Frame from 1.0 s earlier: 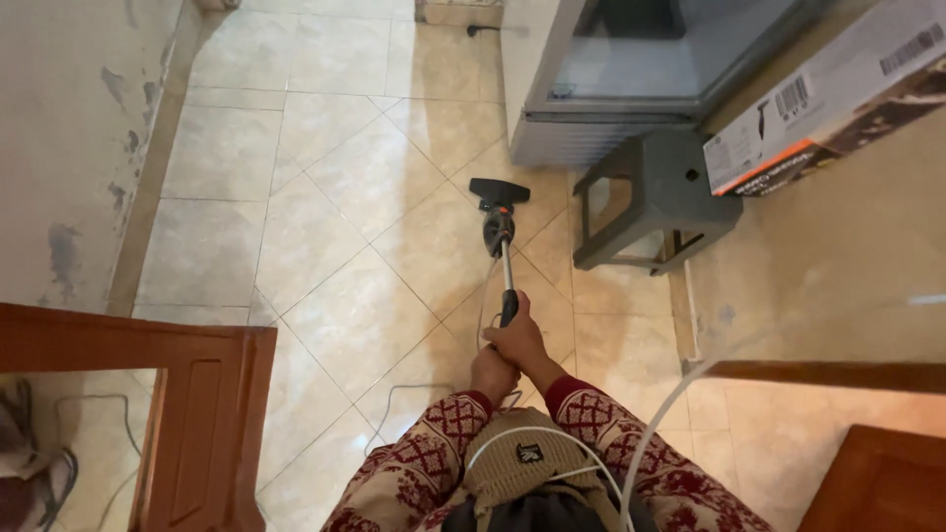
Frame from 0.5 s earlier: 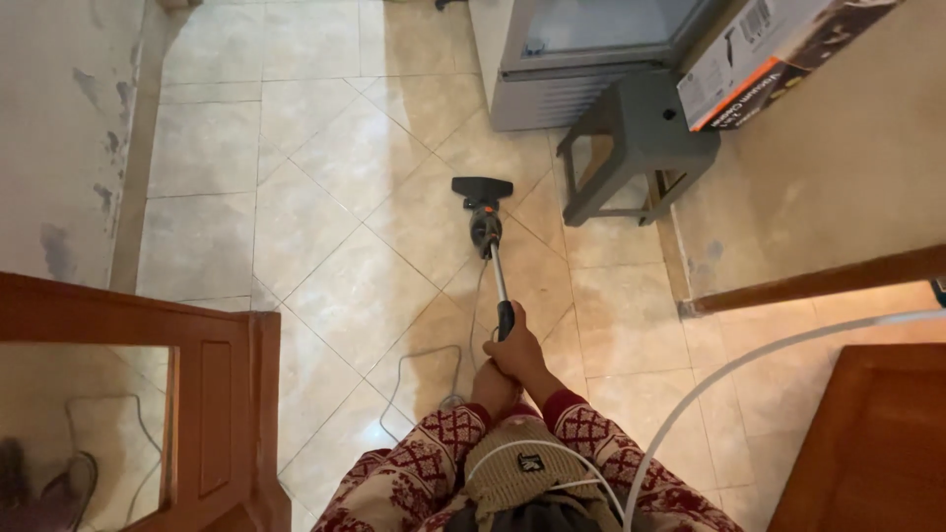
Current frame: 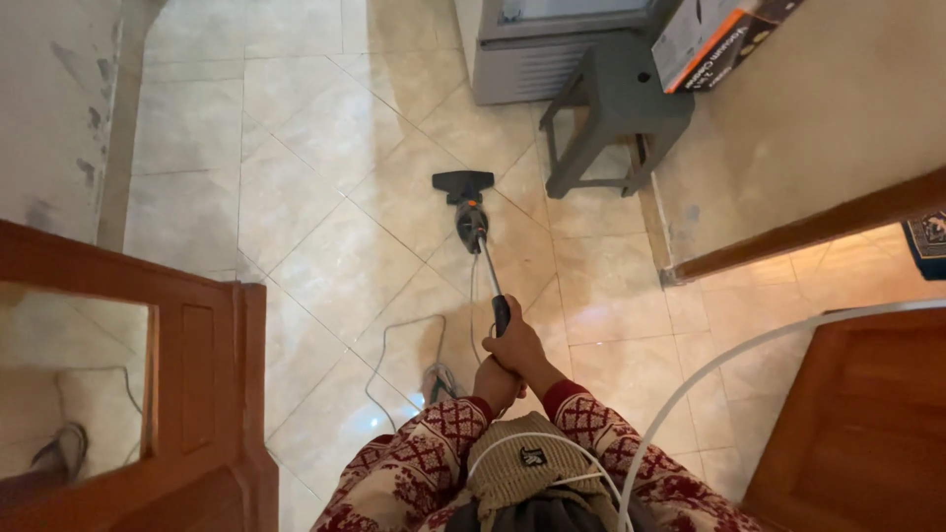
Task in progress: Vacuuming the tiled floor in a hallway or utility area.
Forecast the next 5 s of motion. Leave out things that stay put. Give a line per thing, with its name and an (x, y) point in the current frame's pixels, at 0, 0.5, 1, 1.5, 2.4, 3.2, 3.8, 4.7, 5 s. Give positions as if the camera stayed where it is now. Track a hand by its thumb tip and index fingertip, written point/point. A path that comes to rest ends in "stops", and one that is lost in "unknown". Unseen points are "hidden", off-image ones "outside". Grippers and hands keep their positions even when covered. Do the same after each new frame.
black and grey corded stick vacuum cleaner: (473, 231) (483, 318) (492, 370) (473, 349) (463, 211) (474, 300) (494, 404) (469, 328) (462, 278)
left hand: (528, 365)/(523, 382) (561, 450)/(560, 469) (580, 486)/(578, 498) (569, 450)/(566, 454) (546, 352)/(535, 357) (547, 410)/(574, 415) (627, 501)/(601, 457) (591, 420)/(579, 411) (584, 351)/(573, 347)
right hand: (487, 343)/(511, 293) (518, 428)/(533, 370) (535, 473)/(544, 408) (521, 442)/(529, 379) (505, 320)/(519, 274) (533, 397)/(544, 352) (551, 482)/(556, 433) (540, 417)/(534, 404) (542, 363)/(540, 362)

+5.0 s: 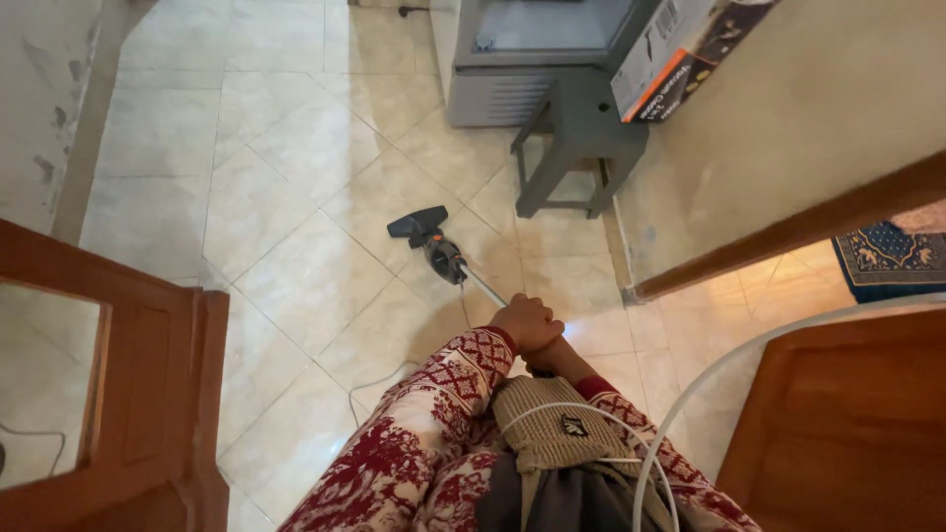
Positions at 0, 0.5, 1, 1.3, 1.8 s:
black and grey corded stick vacuum cleaner: (448, 263) (437, 185) (429, 153) (416, 125) (406, 121)
left hand: (559, 325)/(548, 325) (530, 264)/(528, 267) (526, 202)/(520, 208) (514, 194)/(511, 196) (501, 181)/(495, 186)
right hand: (519, 350)/(518, 349) (501, 283)/(501, 276) (502, 255)/(490, 232) (487, 226)/(479, 188) (466, 228)/(465, 207)

